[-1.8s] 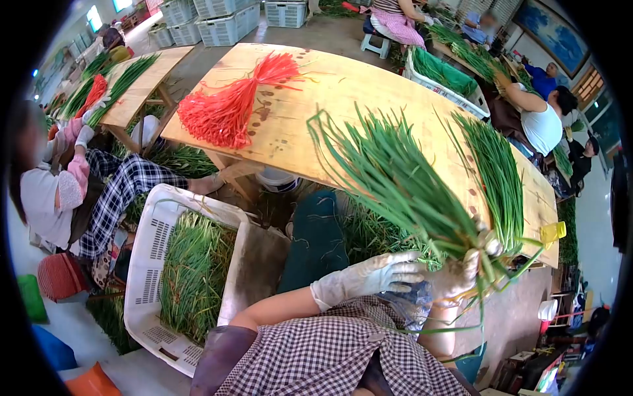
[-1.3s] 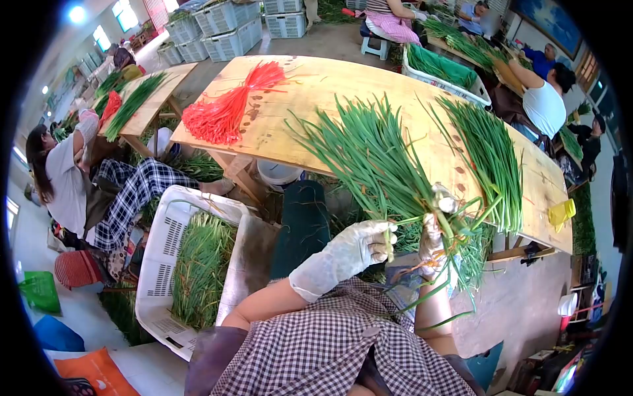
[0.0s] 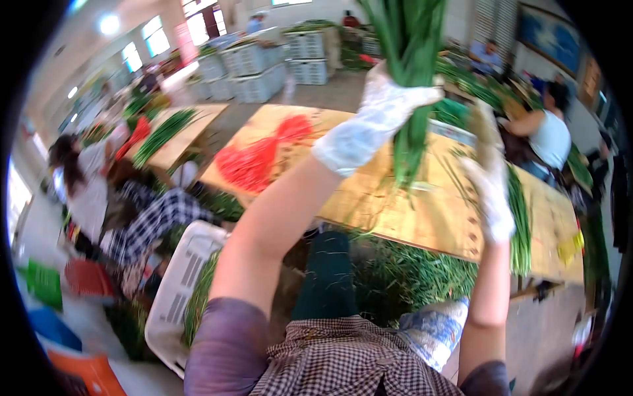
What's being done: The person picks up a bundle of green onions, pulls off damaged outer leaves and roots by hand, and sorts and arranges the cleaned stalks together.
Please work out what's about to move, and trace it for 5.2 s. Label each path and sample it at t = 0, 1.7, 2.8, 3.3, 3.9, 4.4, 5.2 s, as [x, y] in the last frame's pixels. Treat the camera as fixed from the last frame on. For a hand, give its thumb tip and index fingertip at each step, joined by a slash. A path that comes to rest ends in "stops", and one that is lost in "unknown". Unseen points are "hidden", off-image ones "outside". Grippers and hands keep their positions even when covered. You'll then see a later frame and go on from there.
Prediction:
bunch of green onions: [410, 64] [356, 263] [340, 268] [332, 268] [298, 250] [305, 270] [314, 279]
left hand: [442, 104]/[429, 76] [283, 159]/[291, 180] [258, 212]/[258, 230] [258, 241]/[255, 250] [215, 219]/[218, 228] [227, 233]/[229, 242] [247, 231]/[249, 242]
right hand: [458, 159]/[481, 111] [435, 312]/[428, 300] [415, 321]/[412, 304] [387, 289]/[388, 277] [479, 304]/[476, 294] [386, 307]/[381, 281] [379, 271]/[386, 265]

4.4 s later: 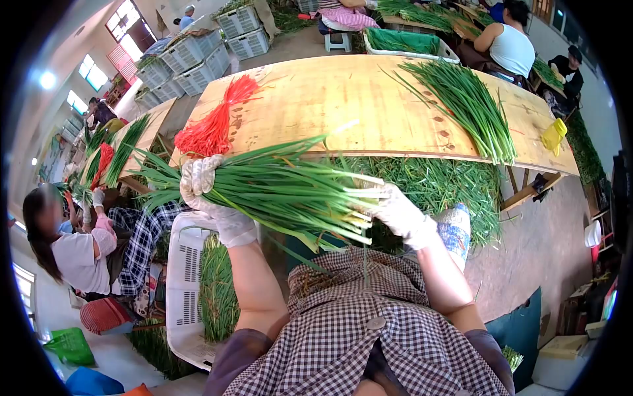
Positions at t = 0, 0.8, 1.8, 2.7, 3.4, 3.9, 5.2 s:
bunch of green onions: [265, 188] [279, 197] [263, 187] [255, 176] [283, 151] [291, 154] [278, 157]
left hand: [184, 177]/[189, 187] [202, 171]/[208, 183] [204, 174]/[208, 186] [183, 171]/[193, 177] [327, 149]/[321, 141] [334, 159]/[326, 148] [198, 148]/[209, 146]
right hand: [363, 207]/[352, 184] [343, 171]/[350, 165] [394, 166]/[394, 162] [471, 155]/[454, 147] [405, 173]/[400, 171] [420, 188]/[412, 190] [452, 165]/[450, 163]

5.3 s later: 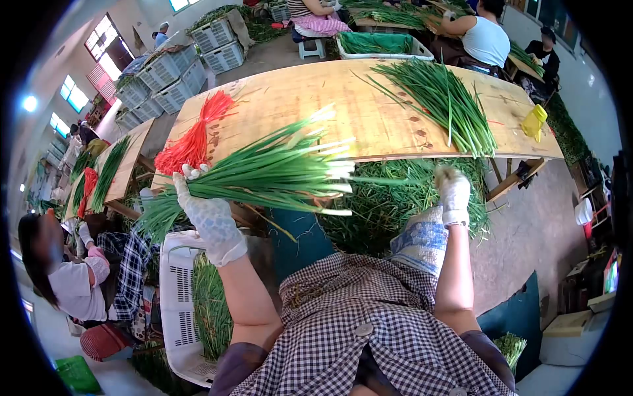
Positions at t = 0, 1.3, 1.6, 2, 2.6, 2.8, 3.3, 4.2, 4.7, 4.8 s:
bunch of green onions: [255, 173] [269, 193] [260, 197] [266, 197] [249, 206] [256, 204] [266, 201] [254, 164] [225, 178] [231, 176]
left hand: [175, 173]/[185, 172] [182, 177]/[190, 177] [181, 180]/[188, 181] [186, 176]/[195, 177] [165, 190]/[174, 196] [172, 183]/[181, 183] [183, 181]/[192, 181] [180, 176]/[190, 172] [152, 190]/[161, 190] [154, 189]/[163, 188]
right hand: [433, 170]/[433, 167] [353, 168]/[346, 170] [394, 163]/[390, 156] [344, 174]/[340, 166] [412, 180]/[411, 166] [361, 181]/[358, 165] [339, 190]/[339, 178] [346, 193]/[330, 200] [428, 193]/[424, 177] [401, 192]/[400, 180]

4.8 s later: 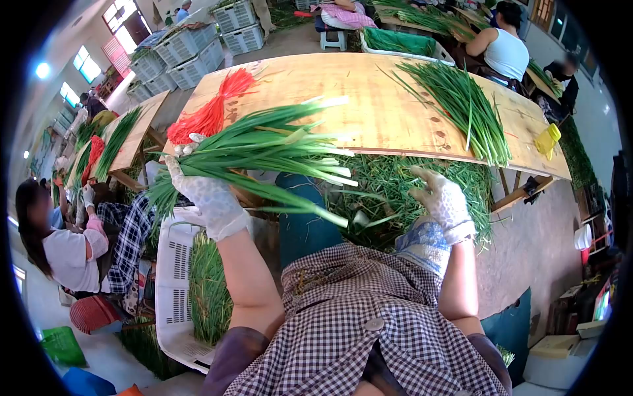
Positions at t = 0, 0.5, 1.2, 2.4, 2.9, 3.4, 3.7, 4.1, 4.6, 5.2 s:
bunch of green onions: [252, 150] [265, 155] [286, 157] [286, 164] [290, 164] [258, 145] [276, 138] [269, 141] [293, 145] [283, 144]
left hand: [168, 156]/[178, 155] [182, 151]/[197, 152] [191, 147]/[204, 150] [198, 146]/[209, 149] [205, 135]/[219, 143] [181, 147]/[190, 136] [192, 134]/[204, 125] [175, 132]/[188, 127] [202, 135]/[214, 126] [191, 136]/[201, 130]
right hand: [420, 187]/[420, 176] [350, 205]/[341, 196] [362, 188]/[357, 176] [353, 190]/[349, 176] [365, 200]/[356, 189] [422, 200]/[427, 194] [328, 230]/[331, 164] [371, 195]/[367, 191] [324, 188]/[315, 161] [371, 193]/[355, 184]

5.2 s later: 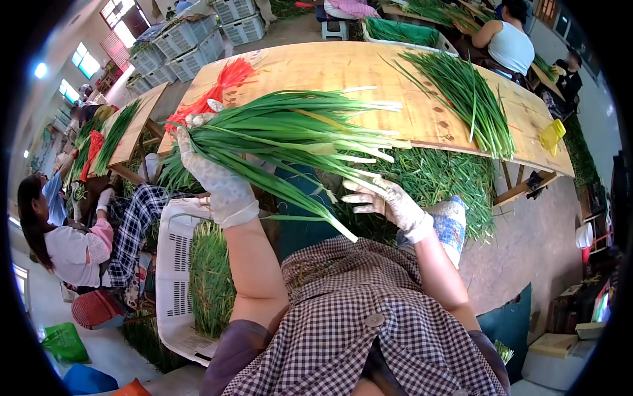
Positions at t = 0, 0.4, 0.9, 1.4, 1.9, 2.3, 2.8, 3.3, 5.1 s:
bunch of green onions: [280, 134] [259, 135] [261, 139] [256, 144] [278, 152] [260, 153] [285, 160] [272, 162] [250, 172]
left hand: [185, 126]/[195, 121] [174, 134]/[185, 131] [172, 139]/[187, 139] [172, 144]/[185, 142] [193, 140]/[208, 139] [179, 150]/[188, 144] [206, 147]/[216, 139] [190, 156]/[199, 141] [166, 173]/[173, 177]
right hand: [372, 184]/[355, 175] [386, 191]/[384, 190] [335, 210]/[332, 196] [354, 209]/[348, 204] [360, 168]/[357, 143] [429, 180]/[433, 171] [352, 181]/[354, 168] [396, 173]/[394, 157] [429, 193]/[434, 189]

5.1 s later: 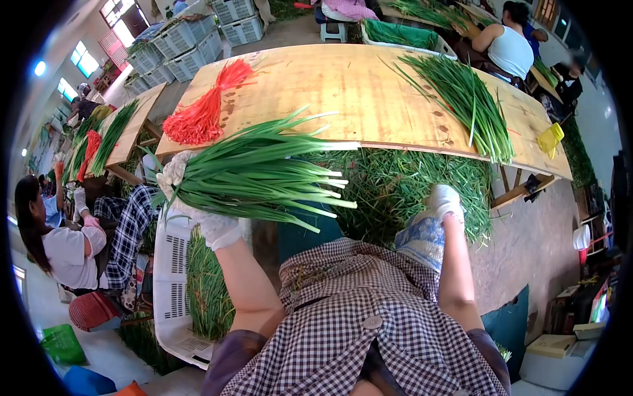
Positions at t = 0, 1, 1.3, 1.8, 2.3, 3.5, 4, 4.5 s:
bunch of green onions: [249, 176] [259, 185] [268, 187] [275, 187] [264, 192] [269, 184] [249, 187] [259, 188]
left hand: [165, 177]/[171, 180] [166, 172]/[181, 186] [221, 177]/[231, 167] [187, 162]/[200, 171] [174, 173]/[189, 180] [237, 156]/[248, 165] [187, 161]/[198, 171] [193, 165]/[205, 173]
right hand: [428, 196]/[432, 193] [424, 185]/[424, 176] [364, 172]/[361, 147] [379, 192]/[368, 188] [375, 168]/[372, 161] [324, 184]/[333, 187] [412, 153]/[415, 148] [325, 172]/[320, 170]

